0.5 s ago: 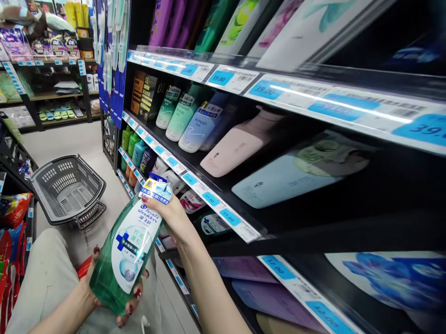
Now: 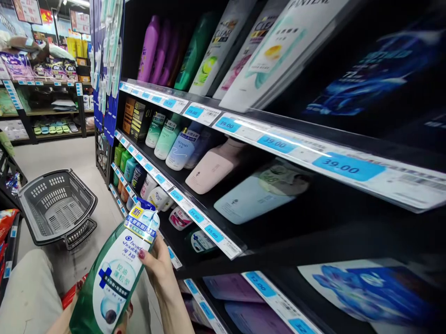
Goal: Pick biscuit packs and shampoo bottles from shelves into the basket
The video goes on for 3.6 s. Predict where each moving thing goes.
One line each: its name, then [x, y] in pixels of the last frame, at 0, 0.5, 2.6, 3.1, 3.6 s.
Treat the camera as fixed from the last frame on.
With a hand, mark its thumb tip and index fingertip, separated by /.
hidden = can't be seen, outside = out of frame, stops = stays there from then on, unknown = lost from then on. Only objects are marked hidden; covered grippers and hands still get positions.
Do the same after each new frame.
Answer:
green shampoo bottle with blue cap: [115, 274] [134, 265] hidden hidden [110, 246]
gray plastic shopping basket: [57, 207] [57, 207] hidden hidden [96, 203]
left hand: [81, 278]/[127, 297] [118, 319]/[110, 262] unknown
right hand: [138, 248]/[138, 226] [157, 256]/[121, 233] unknown

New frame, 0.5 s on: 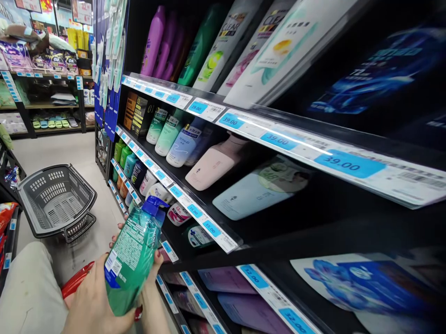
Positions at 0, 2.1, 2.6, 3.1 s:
green shampoo bottle with blue cap: [134, 257] hidden hidden [110, 239]
gray plastic shopping basket: [57, 200] hidden hidden [96, 198]

